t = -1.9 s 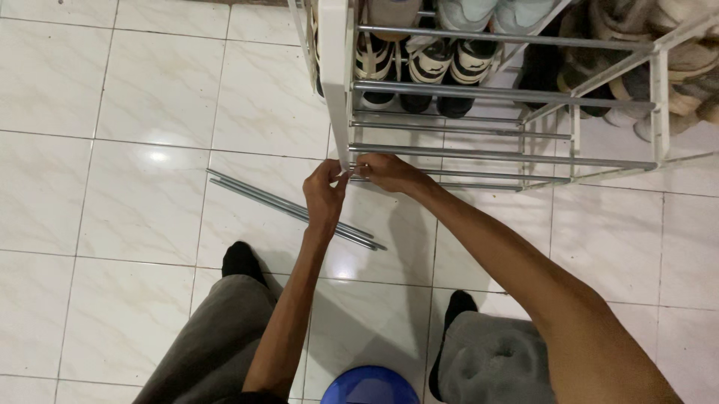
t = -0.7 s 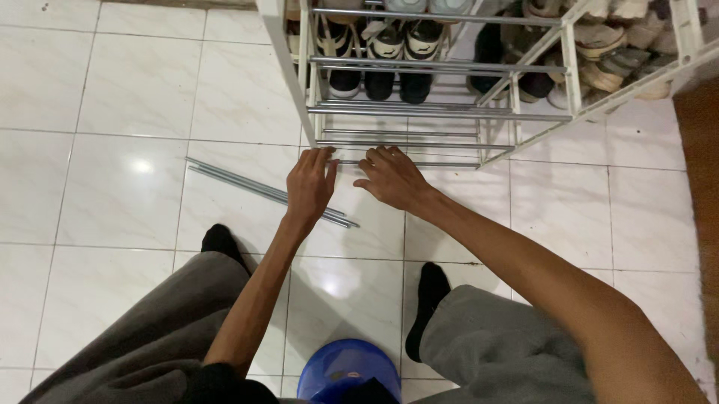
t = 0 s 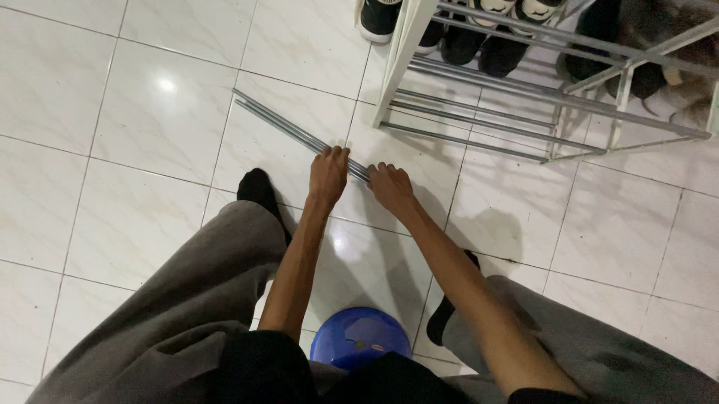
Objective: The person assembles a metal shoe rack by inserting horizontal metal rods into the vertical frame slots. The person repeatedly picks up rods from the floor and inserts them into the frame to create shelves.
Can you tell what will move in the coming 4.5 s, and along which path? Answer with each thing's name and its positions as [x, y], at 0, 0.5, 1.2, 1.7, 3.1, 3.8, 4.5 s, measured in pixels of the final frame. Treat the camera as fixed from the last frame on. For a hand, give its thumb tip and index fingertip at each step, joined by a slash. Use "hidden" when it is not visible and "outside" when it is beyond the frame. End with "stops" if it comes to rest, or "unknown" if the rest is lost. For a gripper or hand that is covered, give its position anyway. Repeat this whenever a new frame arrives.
silver metal rod: [308, 139] [309, 147] [307, 153] [322, 152] [625, 107] [694, 91] [686, 83]
left hand: [343, 164]/[346, 155] [338, 181]/[347, 163] [342, 176]/[347, 166] [350, 166]/[357, 156] [576, 132]/[620, 109] [522, 91]/[557, 69] [442, 38]/[433, 4]
right hand: [370, 185]/[374, 176] [384, 192]/[378, 181] [383, 190]/[379, 185] [411, 180]/[405, 172] [635, 122]/[654, 106] [592, 80]/[601, 59] [585, 74]/[595, 51]

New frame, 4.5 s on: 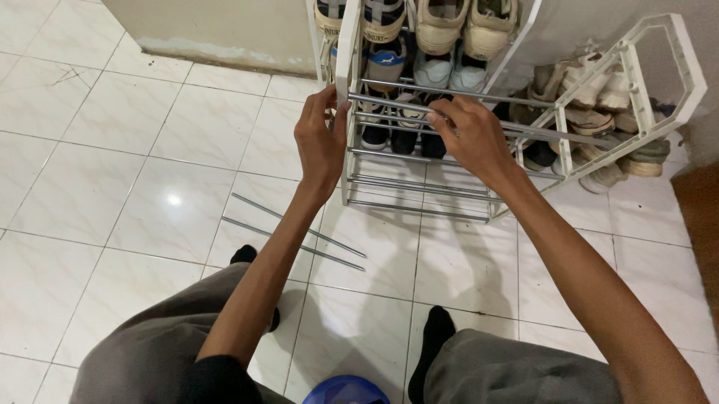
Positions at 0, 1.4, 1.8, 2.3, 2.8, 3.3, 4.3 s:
silver metal rod: [483, 119] [500, 120] [491, 124] [489, 125] [485, 123] [480, 120] [440, 118]
left hand: [346, 102]/[338, 87] [355, 108]/[343, 103] [350, 105]/[341, 103] [349, 107]/[342, 104] [349, 105]/[341, 102] [365, 110]/[356, 115] [585, 147]/[595, 127]
right hand: [428, 118]/[433, 108] [395, 108]/[399, 109] [385, 110]/[395, 102] [381, 114]/[390, 110] [379, 109]/[387, 109] [415, 114]/[424, 102] [635, 132]/[685, 110]

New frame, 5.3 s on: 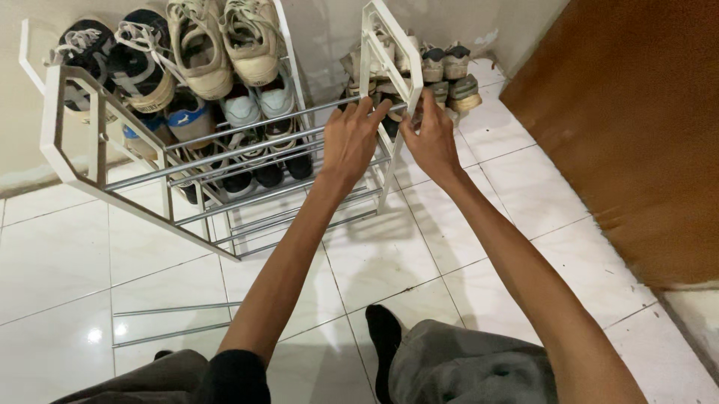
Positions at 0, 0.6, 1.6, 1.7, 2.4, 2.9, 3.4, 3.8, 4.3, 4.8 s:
silver metal rod: [258, 146] [257, 152] [281, 137] [289, 132] stops
silver metal rod: [193, 307] [193, 307] [193, 307] [193, 307] [193, 307] [193, 307] [190, 295] [199, 293] [186, 294] [196, 269]
left hand: [372, 123]/[385, 102] [390, 117]/[383, 116] [355, 133]/[363, 112] [340, 145]/[347, 122] [161, 285]/[155, 285] [167, 306]/[168, 301] [193, 305]/[192, 293] [190, 301]/[191, 295] [188, 297]/[180, 292] [231, 257]/[228, 256]
right hand: [402, 116]/[413, 95] [400, 121]/[409, 108] [365, 155]/[379, 149] [344, 168]/[359, 161] [194, 281]/[192, 267] [220, 302]/[220, 290] [228, 302]/[224, 293] [233, 292]/[224, 289] [231, 279]/[221, 278] [248, 255]/[234, 250]

